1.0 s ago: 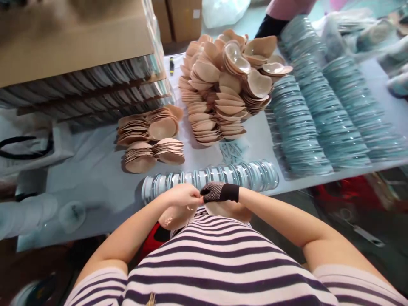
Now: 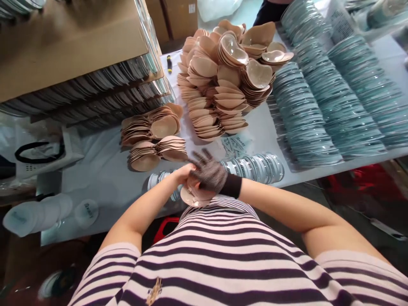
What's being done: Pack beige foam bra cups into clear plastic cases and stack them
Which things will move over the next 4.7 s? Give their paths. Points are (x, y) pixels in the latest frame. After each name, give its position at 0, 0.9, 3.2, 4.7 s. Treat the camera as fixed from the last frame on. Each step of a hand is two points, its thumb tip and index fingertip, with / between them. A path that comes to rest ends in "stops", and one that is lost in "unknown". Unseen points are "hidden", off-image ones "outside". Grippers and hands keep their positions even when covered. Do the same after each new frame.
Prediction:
beige foam bra cup pair: (196, 194) (230, 178) hidden (245, 181)
left hand: (199, 171)/(200, 173) (225, 167)/(228, 170) unknown
right hand: (195, 187)/(189, 177) (250, 140)/(251, 139) (251, 167)/(255, 173) (263, 163)/(253, 169)

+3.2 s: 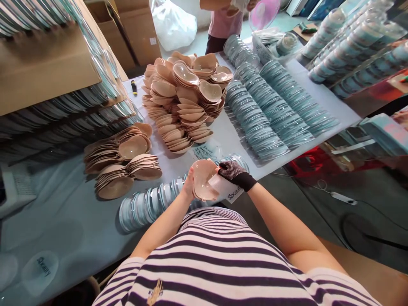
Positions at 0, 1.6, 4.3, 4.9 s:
beige foam bra cup pair: hidden (212, 183) (248, 187) (240, 177)
right hand: (217, 169)/(221, 174) (223, 163)/(218, 171) (247, 193)/(250, 186) (243, 184)/(243, 175)

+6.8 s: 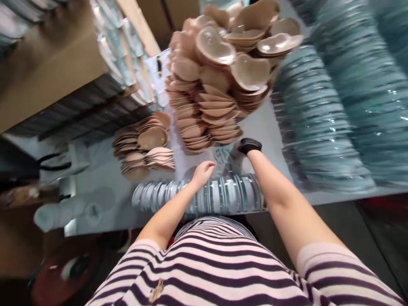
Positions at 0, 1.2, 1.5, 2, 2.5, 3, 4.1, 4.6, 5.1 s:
beige foam bra cup pair: (149, 171) (144, 177) (148, 198) (161, 226) (179, 214) (191, 206) (200, 183) (202, 181) (206, 184)
small white printed sachet: hidden hidden hidden hidden hidden hidden (231, 154) (207, 184) (205, 195)
left hand: (211, 169)/(215, 168) (143, 177)/(144, 181) (144, 189)/(142, 193) (163, 224)/(165, 225) (184, 204)/(188, 200) unknown
right hand: (236, 149)/(239, 147) (164, 179)/(163, 169) (138, 192)/(142, 186) (171, 215)/(175, 214) unknown

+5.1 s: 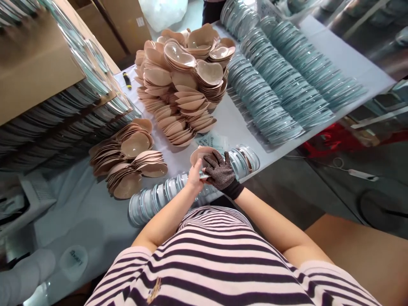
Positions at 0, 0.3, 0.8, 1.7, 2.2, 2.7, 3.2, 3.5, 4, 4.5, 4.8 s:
beige foam bra cup pair: (204, 162) (206, 166) (204, 166) (205, 162) (215, 158) (264, 186) (263, 188) (256, 188) (246, 183) (237, 174) (236, 169)
small white printed sachet: (206, 172) (210, 174) (206, 153) (208, 159) (218, 158) hidden hidden hidden hidden hidden hidden
left hand: (202, 158)/(203, 158) (208, 163)/(205, 160) (195, 156)/(201, 156) (206, 159)/(201, 155) (218, 156)/(211, 152) (238, 172)/(240, 170) (237, 176)/(232, 172) (235, 176)/(230, 173) (236, 172)/(236, 167) (229, 173)/(236, 160) (232, 174)/(241, 153)
right hand: (204, 174)/(203, 169) (215, 166)/(216, 157) (213, 162)/(211, 160) (216, 158)/(214, 149) (223, 161)/(221, 155) (273, 193)/(272, 188) (268, 194)/(269, 189) (262, 195)/(263, 188) (248, 189)/(252, 181) (242, 182)/(243, 171) (240, 173)/(241, 171)

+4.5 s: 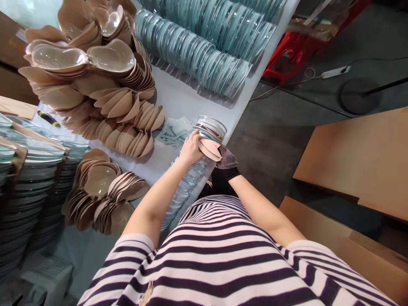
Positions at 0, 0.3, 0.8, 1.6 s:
left hand: (203, 152)/(202, 137) (206, 152)/(201, 127) (207, 152)/(203, 129) (208, 150)/(208, 134)
right hand: (218, 155)/(215, 143) (213, 146)/(214, 143) stops

